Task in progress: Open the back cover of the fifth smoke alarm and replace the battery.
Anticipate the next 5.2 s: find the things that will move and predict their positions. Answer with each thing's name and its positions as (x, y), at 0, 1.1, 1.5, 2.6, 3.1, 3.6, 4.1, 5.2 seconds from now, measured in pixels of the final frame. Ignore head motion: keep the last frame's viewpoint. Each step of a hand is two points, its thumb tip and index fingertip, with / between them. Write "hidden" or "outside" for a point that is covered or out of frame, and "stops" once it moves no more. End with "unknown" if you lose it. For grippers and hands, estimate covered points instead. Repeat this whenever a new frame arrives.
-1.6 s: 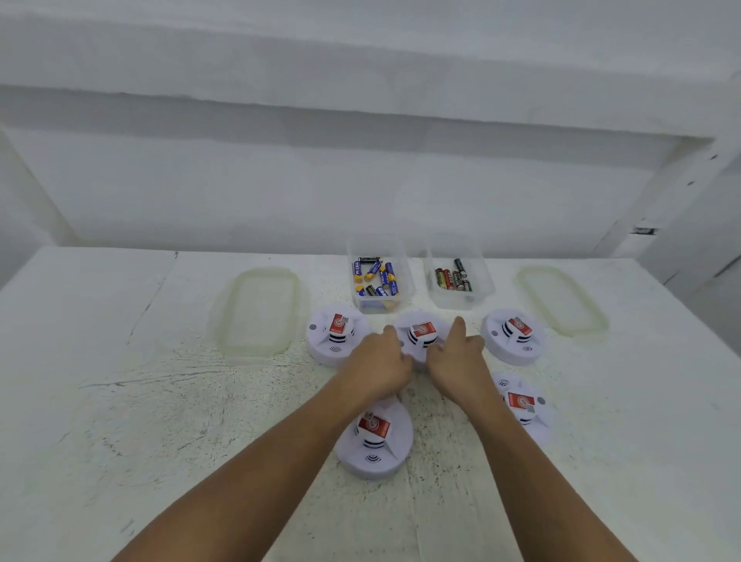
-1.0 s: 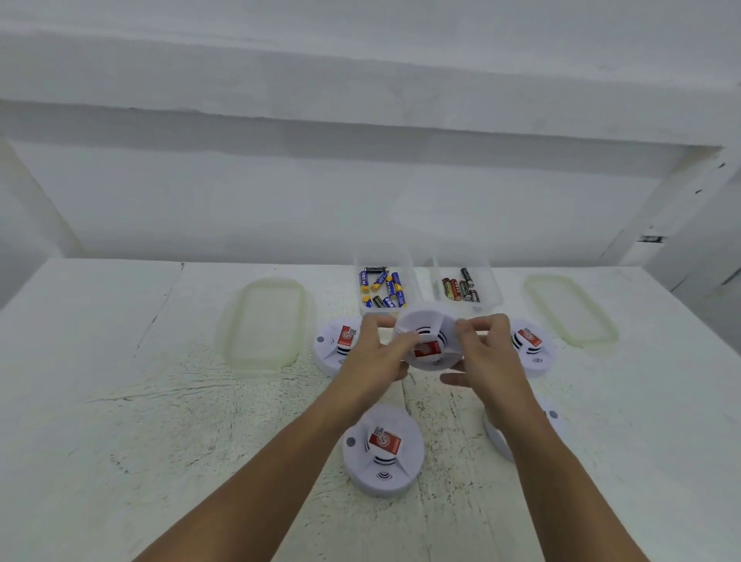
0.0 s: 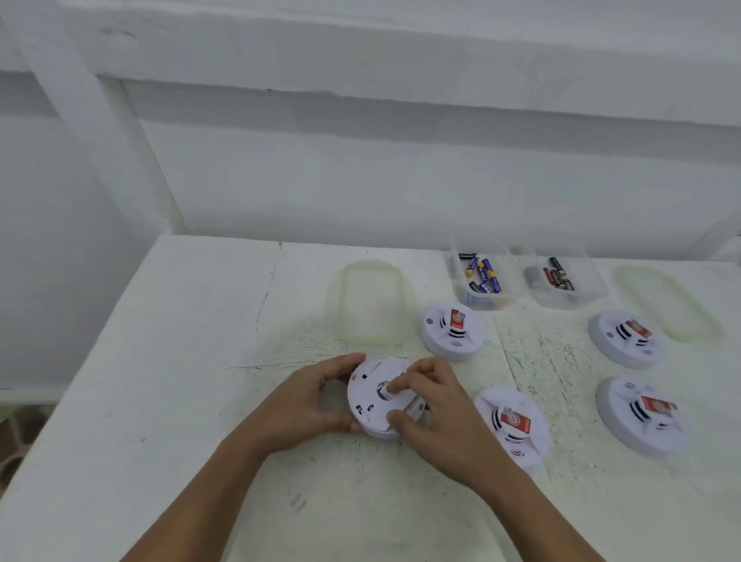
white round smoke alarm: (384, 397) (374, 403) (378, 402) (387, 394) (379, 396) (365, 396) (387, 390) (395, 380)
white smoke alarm back cover plate: (386, 392) (377, 400) (384, 399) (518, 352) (533, 360) stops
black AA battery: hidden hidden hidden (380, 396) (380, 397) (429, 336) (479, 275) (561, 274)
left hand: (365, 429)/(369, 354) (378, 454)/(388, 358) (382, 452)/(385, 365) (393, 449)/(390, 362) (398, 447)/(391, 358) (393, 433)/(381, 378) (395, 439)/(382, 352) (407, 432)/(387, 341)
right hand: (388, 409)/(385, 385) (395, 404)/(370, 369) (393, 412)/(387, 395) (522, 348)/(518, 331) (385, 380)/(379, 382) (370, 378)/(375, 374) (461, 290)/(467, 279) (571, 269)/(565, 271)

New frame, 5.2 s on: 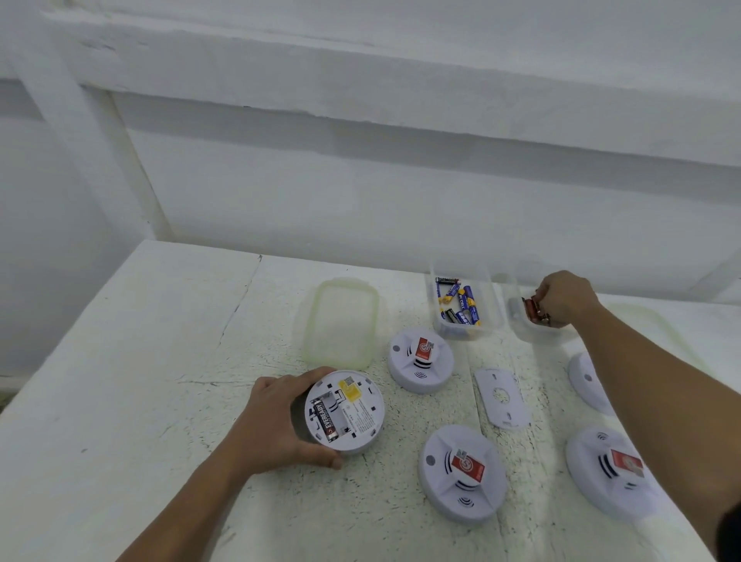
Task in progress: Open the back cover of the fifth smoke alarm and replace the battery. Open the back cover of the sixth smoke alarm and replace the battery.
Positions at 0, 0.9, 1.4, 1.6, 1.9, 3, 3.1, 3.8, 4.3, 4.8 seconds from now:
white round smoke alarm: (344, 411) (325, 415) (322, 415) (321, 414) (330, 415) (348, 410) (347, 410) (347, 409) (344, 411) (334, 412)
black AA battery: (325, 419) (329, 420) (325, 408) (326, 418) (340, 418) (540, 293) (537, 294) hidden hidden hidden
black and silver AA battery: hidden hidden hidden hidden hidden hidden hidden hidden (460, 265) (338, 400)
right hand: (553, 303)/(547, 304) (351, 426)/(341, 435) (354, 438)/(346, 431) (338, 434)/(346, 436) (343, 422)/(337, 425) (559, 306)/(555, 308) (562, 307)/(556, 308) (455, 308)/(460, 309) (450, 276)/(448, 265) (348, 408)/(345, 396)

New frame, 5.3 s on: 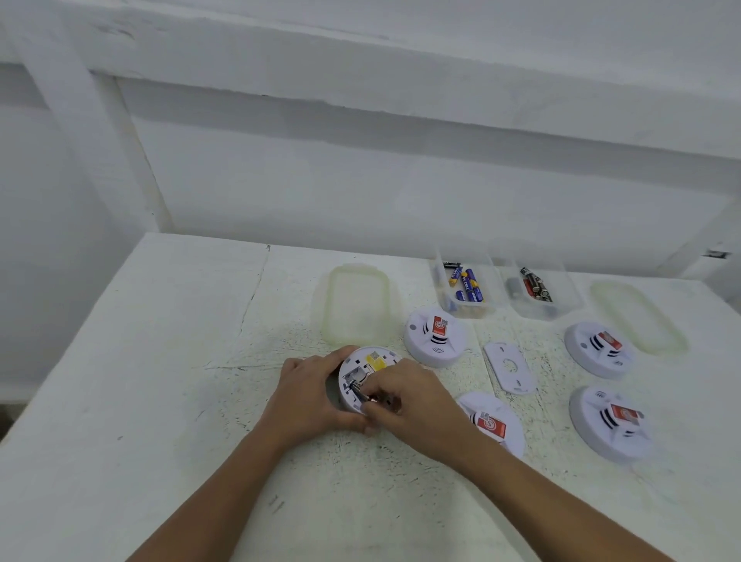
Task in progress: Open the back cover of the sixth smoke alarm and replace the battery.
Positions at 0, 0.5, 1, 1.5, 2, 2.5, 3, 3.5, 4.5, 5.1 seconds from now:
blue and yellow AA battery: hidden hidden hidden hidden hidden hidden (448, 279) (376, 346) (369, 389) (370, 388)
left hand: (382, 430)/(373, 348) (374, 424)/(367, 343) (375, 420)/(365, 344) (376, 418)/(367, 345) (378, 424)/(368, 345) (377, 424)/(370, 347) (376, 423)/(369, 346) (377, 431)/(367, 343) (379, 413)/(369, 347) (379, 415)/(366, 346)
right hand: (364, 400)/(362, 398) (370, 399)/(359, 394) (368, 399)/(355, 389) (372, 391)/(360, 390) (476, 280)/(476, 281) (463, 284)/(464, 281) (447, 286)/(447, 268) (371, 362)/(368, 341) (363, 369)/(353, 370) (362, 373)/(367, 366)

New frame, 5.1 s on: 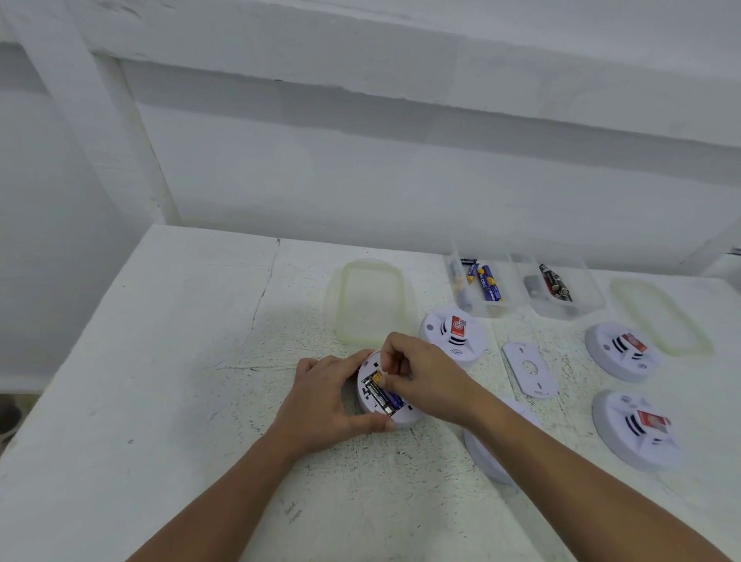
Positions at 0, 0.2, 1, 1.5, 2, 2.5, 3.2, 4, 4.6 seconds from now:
white round smoke alarm: (384, 390) (384, 392) (399, 388) (402, 390) (401, 391) (397, 391) (391, 391) (389, 389) (408, 374)
white smoke alarm back cover plate: (530, 369) (530, 369) (522, 361) (533, 355) (435, 359) (395, 385) (393, 387) (391, 385) hidden
left hand: (402, 423)/(385, 348) (403, 423)/(387, 349) (403, 424)/(385, 348) (407, 444)/(388, 350) (404, 443)/(387, 349) (399, 439)/(392, 348) (401, 437)/(394, 351) (398, 437)/(386, 351) (396, 364)/(395, 359)
right hand: (381, 377)/(387, 369) (384, 376)/(393, 373) (516, 367)/(536, 374) (526, 368)/(537, 370) (442, 377)/(437, 363) (417, 389)/(401, 380) (395, 403)/(386, 376) (386, 395)/(384, 373) (423, 392)/(394, 350)

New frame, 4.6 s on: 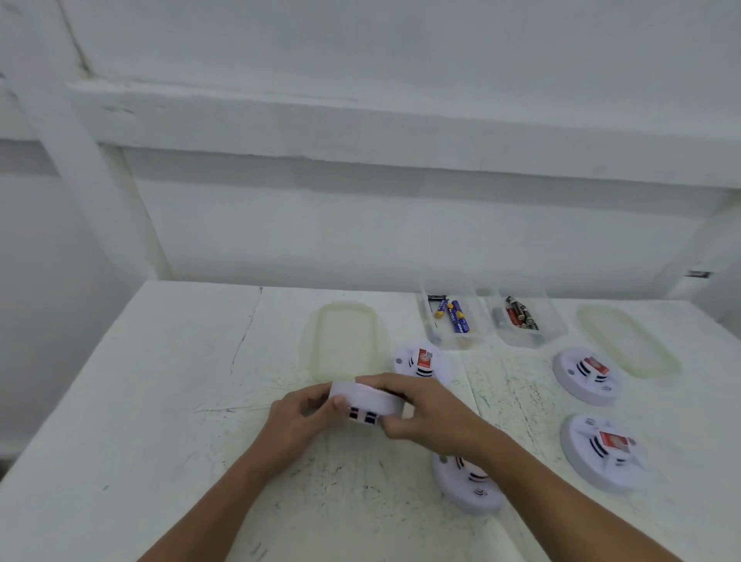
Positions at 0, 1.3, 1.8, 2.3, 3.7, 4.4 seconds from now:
white round smoke alarm: (367, 402) (428, 330) (437, 334) (445, 336) (466, 345) (475, 349)
left hand: (351, 391)/(358, 389) (393, 333)/(397, 330) (403, 338)/(406, 335) (420, 342)/(417, 336) (436, 351)/(439, 344) (446, 352)/(448, 347)
right hand: (382, 419)/(353, 380) (458, 333)/(444, 309) (465, 336)/(454, 315) (474, 339)/(461, 321) (494, 351)/(479, 334) (503, 356)/(489, 340)

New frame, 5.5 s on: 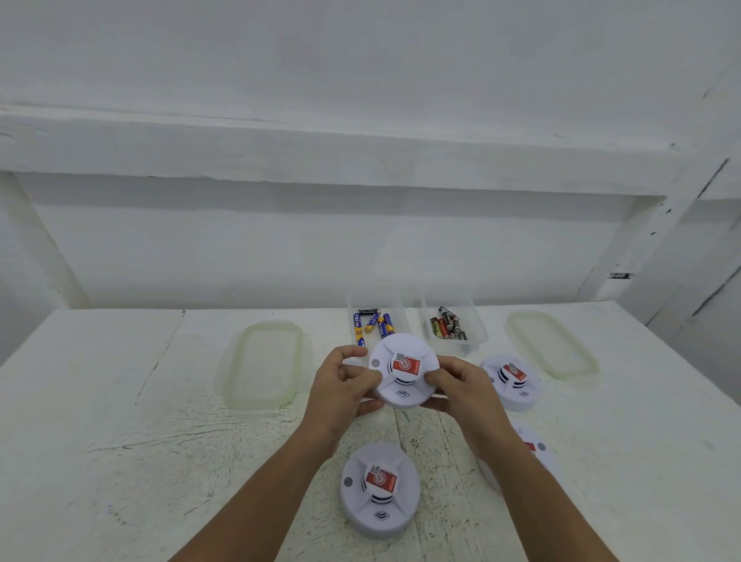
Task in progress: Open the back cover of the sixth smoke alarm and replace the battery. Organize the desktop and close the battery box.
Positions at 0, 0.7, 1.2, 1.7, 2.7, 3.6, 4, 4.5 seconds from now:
white round smoke alarm: (403, 370) (431, 388) stops
white round smoke alarm: (340, 401) (340, 401) (340, 401) (348, 385) (253, 420) (181, 472) (189, 478) (194, 465)
left hand: (377, 374)/(371, 355) (411, 379)/(403, 369) (397, 365)/(395, 349) (335, 391)/(323, 366) (251, 415)/(247, 395) (200, 542)/(220, 419) (215, 531)/(237, 426) (219, 519)/(242, 416)
right hand: (427, 376)/(415, 362) (447, 382)/(448, 372) (456, 358)/(453, 350) (368, 379)/(374, 387) (288, 419)/(293, 404) (212, 488)/(226, 463) (220, 484)/(228, 460) (232, 474)/(223, 422)

